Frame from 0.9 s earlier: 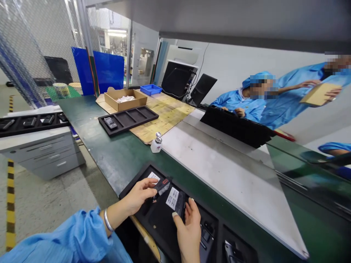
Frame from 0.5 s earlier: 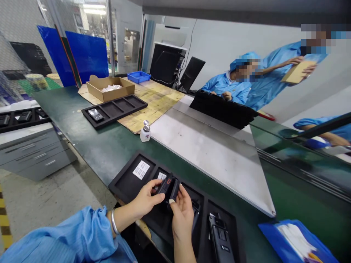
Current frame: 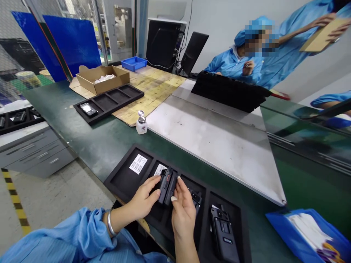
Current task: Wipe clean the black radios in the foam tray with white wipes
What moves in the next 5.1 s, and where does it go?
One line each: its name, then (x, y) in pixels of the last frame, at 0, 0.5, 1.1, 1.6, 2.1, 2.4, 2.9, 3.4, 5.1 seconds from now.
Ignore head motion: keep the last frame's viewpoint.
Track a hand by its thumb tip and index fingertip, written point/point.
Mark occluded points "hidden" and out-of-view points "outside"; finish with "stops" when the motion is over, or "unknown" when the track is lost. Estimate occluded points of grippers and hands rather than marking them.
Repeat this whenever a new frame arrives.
black radio: (165, 186) (164, 186) (161, 185) (157, 198) (156, 210) (156, 209) (157, 206) (151, 186) (154, 205)
black radio: (172, 188) (171, 188) (168, 188) (169, 203) (169, 217) (168, 217) (169, 213) (171, 209) (174, 220)
left hand: (160, 190)/(162, 178) (160, 189)/(162, 177) (161, 192)/(160, 173) (159, 218)/(163, 186) (160, 232)/(169, 194) (158, 226)/(168, 195) (157, 224)/(167, 193) (151, 171)/(154, 174) (155, 178)/(171, 194)
right hand: (174, 194)/(180, 181) (174, 195)/(182, 181) (172, 196)/(184, 184) (171, 213)/(181, 194) (165, 226)/(176, 207) (161, 225)/(177, 205) (157, 218)/(174, 201) (185, 198)/(183, 188) (179, 201)/(174, 191)

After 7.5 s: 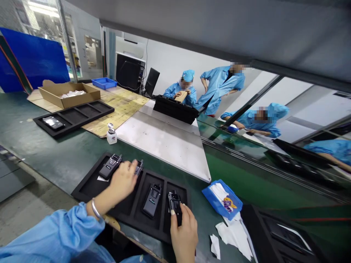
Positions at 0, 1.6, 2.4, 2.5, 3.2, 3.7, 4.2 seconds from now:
black radio: (152, 200) (153, 189) (158, 194) (159, 194) (161, 188) (160, 186) (158, 187)
black radio: (175, 207) hidden (176, 208) (176, 209) (180, 207) (182, 210) (169, 198)
left hand: (135, 175)/(136, 162) (151, 198)/(154, 181) (154, 207)/(155, 183) (155, 207)/(156, 183) (155, 200)/(153, 174) (155, 199)/(150, 172) (157, 193)/(158, 181)

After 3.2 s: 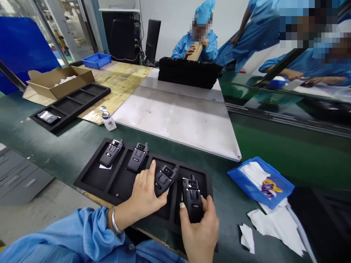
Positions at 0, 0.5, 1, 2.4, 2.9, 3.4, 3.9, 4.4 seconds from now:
black radio: (164, 180) (163, 177) (161, 179) (159, 200) (161, 200) (159, 190) (146, 187) (149, 197)
black radio: (192, 199) (196, 202) (178, 188) (168, 209) (171, 207) (169, 195) (171, 192) (167, 206)
left hand: (161, 190)/(154, 161) (161, 189)/(151, 159) (159, 186)/(162, 169) (149, 209)/(159, 185) (151, 210)/(159, 183) (156, 209)/(156, 177) (141, 173)/(148, 174) (145, 181)/(151, 187)
right hand: (185, 203)/(209, 195) (187, 205)/(210, 197) (177, 194)/(182, 183) (158, 211)/(167, 188) (159, 211)/(167, 188) (157, 205)/(168, 185) (177, 193)/(178, 181) (175, 206)/(171, 193)

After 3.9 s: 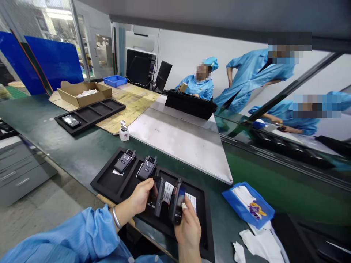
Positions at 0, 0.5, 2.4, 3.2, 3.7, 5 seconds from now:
black radio: (155, 195) (158, 203) hidden (175, 179) (170, 180) (170, 180)
black radio: (177, 202) (176, 212) (199, 184) (190, 190) (190, 194) (191, 195)
left hand: (157, 180)/(160, 182) (161, 186)/(165, 193) (174, 168)/(176, 156) (173, 185)/(176, 168) (139, 176)/(142, 168) (137, 182)/(144, 170)
right hand: (184, 203)/(182, 193) (183, 212)/(179, 202) (192, 190)/(202, 178) (192, 191)/(199, 185) (198, 192)/(203, 188) (198, 194)/(202, 192)

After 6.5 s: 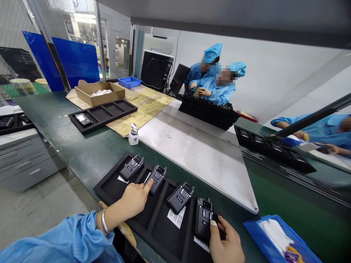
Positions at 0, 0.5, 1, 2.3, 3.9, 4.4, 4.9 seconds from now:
left hand: (145, 192)/(151, 180) (146, 190)/(151, 182) (151, 178)/(152, 180) (153, 178)/(155, 181) (95, 162)/(95, 163) (75, 175)/(77, 175) (79, 183)/(87, 181)

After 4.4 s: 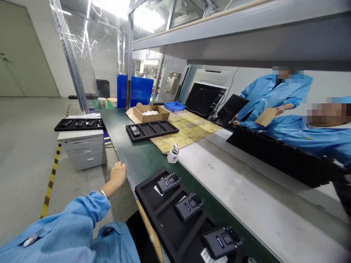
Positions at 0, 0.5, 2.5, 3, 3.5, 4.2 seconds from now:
left hand: (125, 168)/(126, 169) (130, 175)/(134, 176) unknown

